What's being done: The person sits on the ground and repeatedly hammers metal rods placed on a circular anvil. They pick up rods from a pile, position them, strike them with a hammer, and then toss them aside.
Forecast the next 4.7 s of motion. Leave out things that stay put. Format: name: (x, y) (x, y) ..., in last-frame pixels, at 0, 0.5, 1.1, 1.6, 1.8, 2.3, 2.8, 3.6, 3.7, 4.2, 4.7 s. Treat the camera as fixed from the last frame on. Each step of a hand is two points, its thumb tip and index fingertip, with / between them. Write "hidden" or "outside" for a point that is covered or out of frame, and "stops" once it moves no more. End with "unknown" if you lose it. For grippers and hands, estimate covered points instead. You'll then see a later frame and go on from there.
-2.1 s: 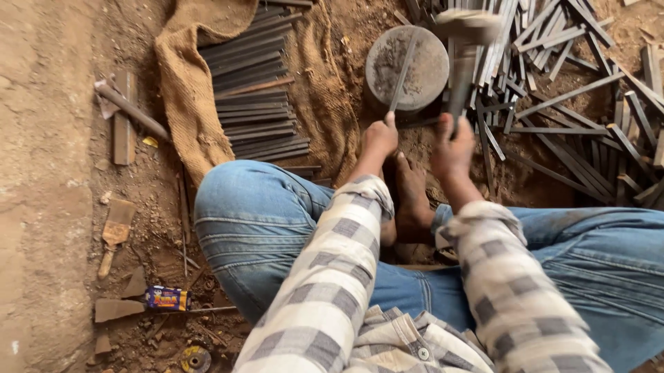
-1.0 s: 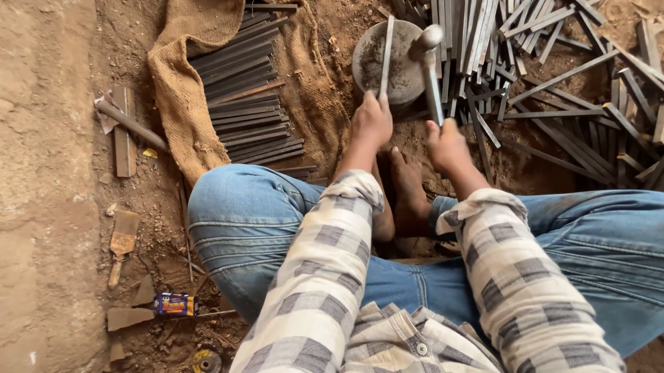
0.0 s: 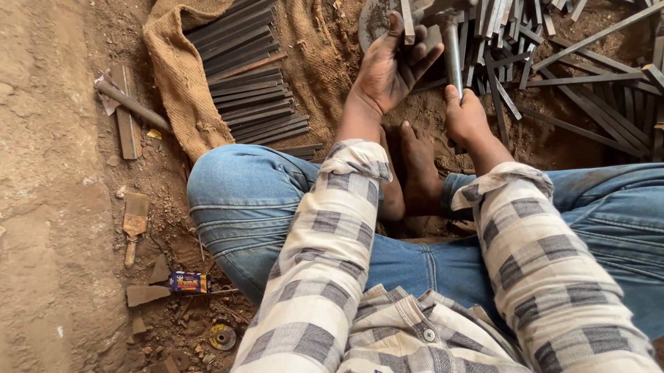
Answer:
steel ball-peen hammer: (452, 54) (465, 11) (453, 38) (445, 78) (446, 81) (453, 73) (455, 70) (453, 91) (454, 90) (443, 84) (441, 85)
square metal rod: (407, 15) (406, 47) (396, 46) outside hidden hidden hidden hidden hidden hidden hidden
square metal rod: hidden hidden hidden hidden hidden hidden hidden hidden hidden (404, 36) (413, 46)
left hand: (391, 23)/(421, 21) (402, 87)/(391, 100) (394, 77)/(391, 104) (466, 15)/outside (471, 30)/(449, 24) (272, 58)/(264, 45) (297, 94)/(297, 90) (294, 37)/(287, 35) (296, 20)/(281, 21) (391, 89)/(379, 92) (421, 85)/(422, 90)
right hand: (448, 88)/(450, 104) (457, 60)/(457, 78) (446, 90)/(461, 93) (442, 99)/(440, 120) (444, 103)/(440, 123) (449, 109)/(444, 112) (429, 111)/(427, 117) (432, 119)/(432, 125) (434, 123)/(434, 129) (436, 122)/(435, 125) (436, 126)/(431, 120)

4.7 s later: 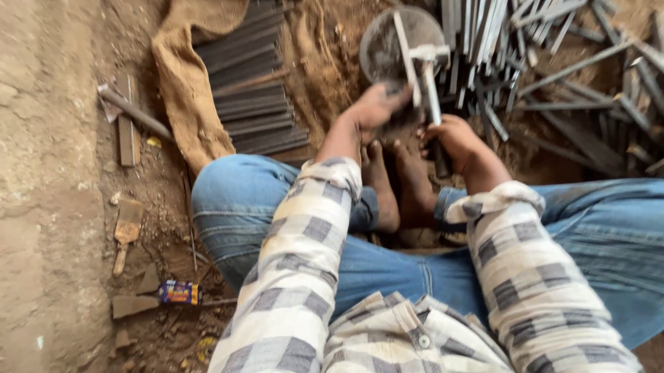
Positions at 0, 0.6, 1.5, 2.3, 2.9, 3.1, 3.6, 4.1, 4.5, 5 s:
steel ball-peen hammer: (432, 95) (433, 95) (449, 66) (463, 42) (458, 47) (451, 69) (447, 80) (444, 84) (450, 72) (451, 39)
square metal rod: (407, 59) (398, 65) (385, 51) (400, 67) (400, 51) (392, 52) (386, 69) (412, 51) (404, 62) (403, 60)
left hand: (413, 94)/(414, 100) (398, 98)/(401, 110) (386, 86)/(382, 104) (387, 99)/(375, 109) (389, 92)/(379, 108) (394, 79)/(388, 86) (391, 74)/(398, 90) (404, 54)/(419, 59) (399, 93)/(392, 96) (389, 100)/(379, 104)
right hand: (426, 133)/(422, 128) (432, 112)/(429, 121) (436, 120)/(461, 103) (443, 92)/(447, 100) (442, 95)/(460, 95) (448, 107)/(463, 110) (444, 119)/(459, 124) (438, 119)/(455, 121) (445, 101)/(457, 109) (446, 87)/(457, 80)

